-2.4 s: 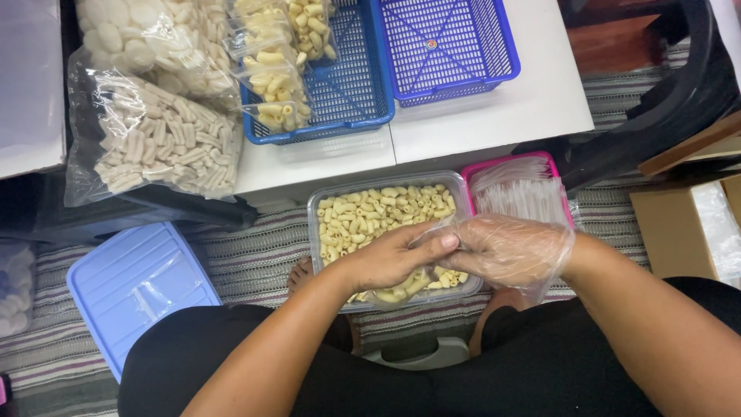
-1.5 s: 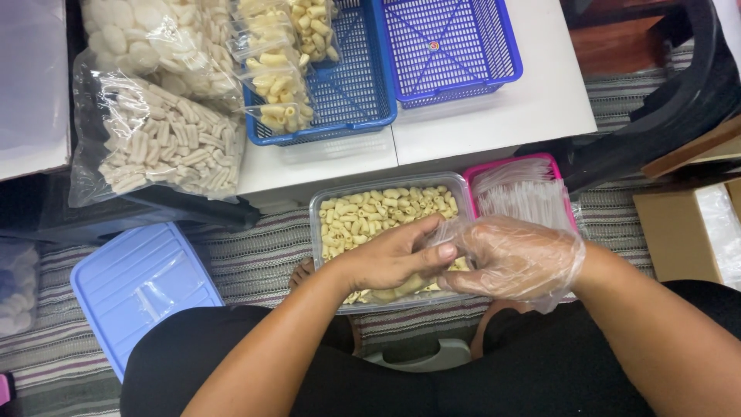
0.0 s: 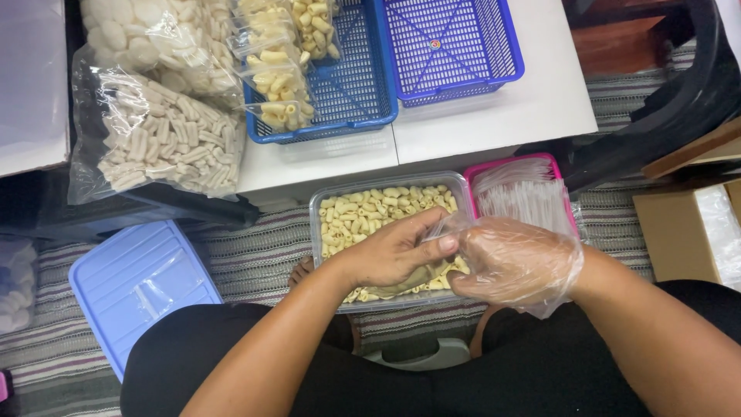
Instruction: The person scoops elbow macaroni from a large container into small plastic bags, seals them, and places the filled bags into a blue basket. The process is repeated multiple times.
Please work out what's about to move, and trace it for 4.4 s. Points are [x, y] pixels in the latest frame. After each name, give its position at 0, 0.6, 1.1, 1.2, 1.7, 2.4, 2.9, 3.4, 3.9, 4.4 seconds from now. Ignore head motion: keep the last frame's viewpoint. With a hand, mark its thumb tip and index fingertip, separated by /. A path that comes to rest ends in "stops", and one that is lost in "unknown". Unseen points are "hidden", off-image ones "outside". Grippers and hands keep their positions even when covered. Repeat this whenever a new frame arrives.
small clear zip bag of macaroni: [415, 272] [415, 264] [421, 241] [418, 237] [388, 214] [374, 217] [398, 229] [409, 242] [413, 249] [410, 250]
handful of elbow macaroni: hidden hidden hidden hidden hidden hidden [473, 195] [451, 216] [437, 218] [443, 223]
left hand: [455, 245]/[458, 246] [433, 238]/[466, 235] [450, 269]/[465, 214] [444, 263]/[455, 202] [415, 248]/[409, 170] [396, 230]/[413, 174] [407, 252]/[435, 208] [419, 267]/[456, 202] [420, 277]/[446, 235] [418, 275]/[458, 201]
right hand: [448, 275]/[455, 270] [459, 253]/[444, 237] [456, 249]/[447, 223] [458, 225]/[450, 190] [417, 281]/[429, 255] [412, 282]/[421, 263] [453, 209]/[435, 189] [426, 239]/[409, 207] [421, 231]/[403, 203] [425, 240]/[415, 213]

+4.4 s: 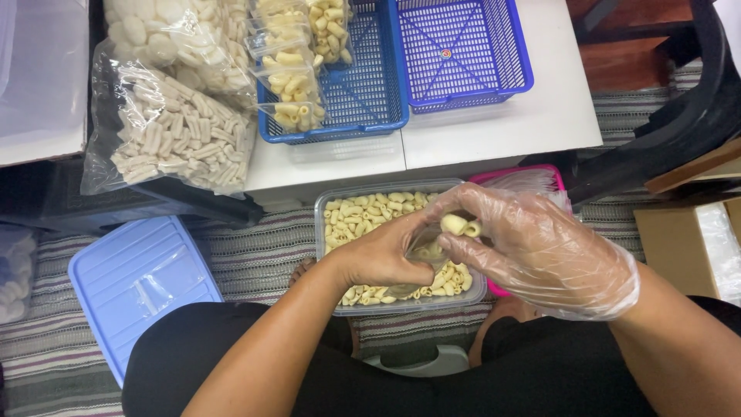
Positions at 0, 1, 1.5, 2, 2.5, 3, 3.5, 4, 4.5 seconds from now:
small clear zip bag of macaroni: [421, 253] [419, 277] [413, 275] [412, 278] [408, 279] [417, 260] [417, 259] [417, 255] [421, 252]
handful of elbow macaroni: [460, 226] [434, 247] hidden hidden hidden hidden hidden hidden hidden
left hand: [430, 278]/[470, 207] [441, 277]/[481, 210] [422, 264]/[452, 207] [435, 260]/[455, 205] [435, 259]/[451, 197] [436, 221]/[457, 246] [442, 223]/[473, 218] [439, 230]/[467, 220] [445, 230]/[464, 224]
right hand: [442, 242]/[432, 215] [436, 243]/[415, 233] [435, 247]/[427, 229] [433, 258]/[416, 237] [420, 276]/[400, 245] [424, 238]/[417, 217] [434, 256]/[430, 252] [439, 250]/[433, 235] [440, 251]/[412, 229]

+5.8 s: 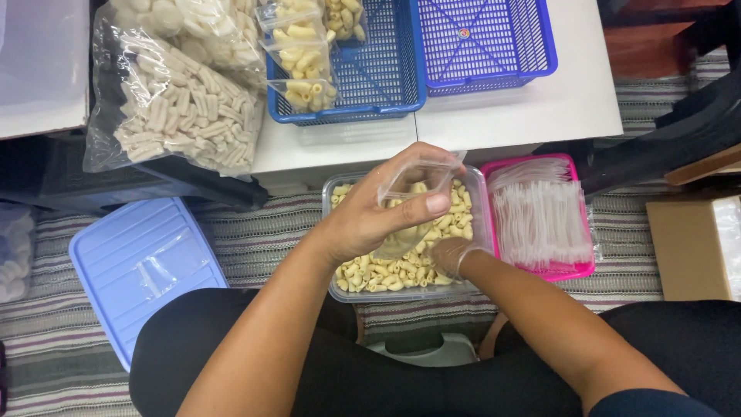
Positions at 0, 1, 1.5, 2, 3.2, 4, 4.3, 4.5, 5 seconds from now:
small clear zip bag of macaroni: [409, 211] [435, 224] [447, 229] [446, 235] [450, 234] [444, 246] [442, 250] [442, 249] [436, 250]
handful of elbow macaroni: hidden [497, 206] [493, 219] [491, 226] [500, 219] [502, 203] [487, 198] [490, 199] [484, 207]
left hand: [449, 200]/[466, 157] [460, 252]/[491, 196] [465, 252]/[497, 195] [465, 264]/[497, 212] [470, 265]/[504, 192] [471, 205]/[507, 186] [469, 191]/[514, 201] [471, 191]/[512, 196] [464, 181]/[504, 191]
right hand: [438, 266]/[443, 267] [505, 236]/[464, 184] [507, 233]/[467, 187] [504, 235]/[459, 201] [492, 246]/[464, 200] [499, 223]/[473, 201] [489, 215]/[483, 197] [485, 220]/[474, 202] [473, 232]/[448, 197]

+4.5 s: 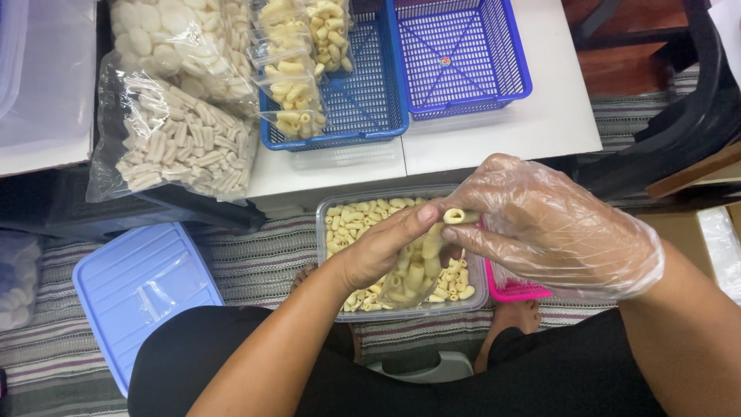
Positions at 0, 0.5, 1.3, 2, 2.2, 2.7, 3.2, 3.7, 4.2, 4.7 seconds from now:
handful of elbow macaroni: [457, 215] [453, 223] [446, 222] [461, 201] [453, 201] [453, 208] hidden hidden hidden hidden
left hand: [437, 209]/[483, 212] [431, 200]/[475, 208] [429, 203]/[452, 246] [430, 216]/[470, 225] [431, 215]/[469, 228] [428, 212]/[471, 186] [427, 218]/[470, 194] [413, 204]/[451, 192] [417, 203]/[462, 204] [414, 197]/[451, 198]
right hand: [454, 235]/[443, 219] [444, 248]/[420, 215] [431, 240]/[418, 228] [442, 220]/[415, 190] [430, 224]/[432, 191] [443, 231]/[439, 200] [443, 235]/[426, 216] [442, 234]/[417, 216] [423, 244]/[423, 232] [422, 246]/[417, 235]

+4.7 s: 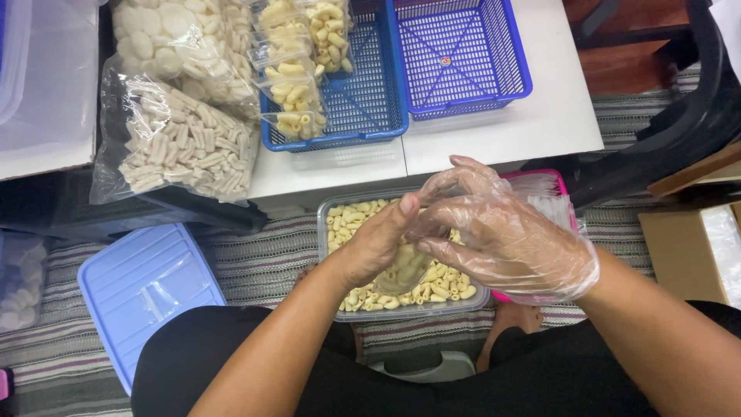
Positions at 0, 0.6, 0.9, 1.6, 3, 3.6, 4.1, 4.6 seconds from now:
small clear zip bag of macaroni: [404, 259] [408, 259] [411, 254] [425, 228] [433, 227] [425, 229] [434, 238] [438, 239]
left hand: [412, 198]/[451, 199] [423, 202]/[463, 196] [417, 197]/[454, 217] [455, 253]/[454, 215] [434, 190]/[444, 179] [433, 185]/[433, 189] [429, 192]/[428, 190] [438, 194]/[436, 193]
right hand: [421, 247]/[415, 236] [434, 252]/[406, 233] [458, 238]/[426, 226] [463, 216]/[461, 199] [467, 186]/[466, 149] [447, 196]/[448, 189] [450, 195]/[453, 185] [449, 200]/[454, 186]

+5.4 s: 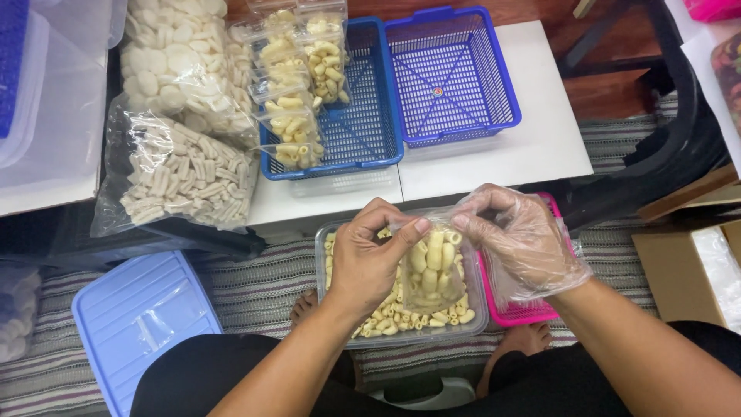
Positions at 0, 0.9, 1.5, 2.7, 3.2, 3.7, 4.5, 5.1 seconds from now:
small clear zip bag of macaroni: [432, 262] [439, 273] [440, 276] [429, 273] [426, 273] [425, 272] [427, 274] [416, 300]
left hand: [426, 222]/[418, 230] [436, 230]/[428, 235] [436, 234]/[429, 244] [437, 231]/[427, 234] [420, 215]/[425, 235] [437, 242]/[433, 243] [418, 221]/[428, 243] [425, 234]/[453, 236]
right hand: [445, 220]/[449, 218] [447, 229]/[452, 233] [446, 235]/[448, 235] [449, 230]/[468, 244] [450, 227]/[465, 241] [447, 247]/[452, 245] [457, 239]/[467, 255] [447, 261]/[440, 252]

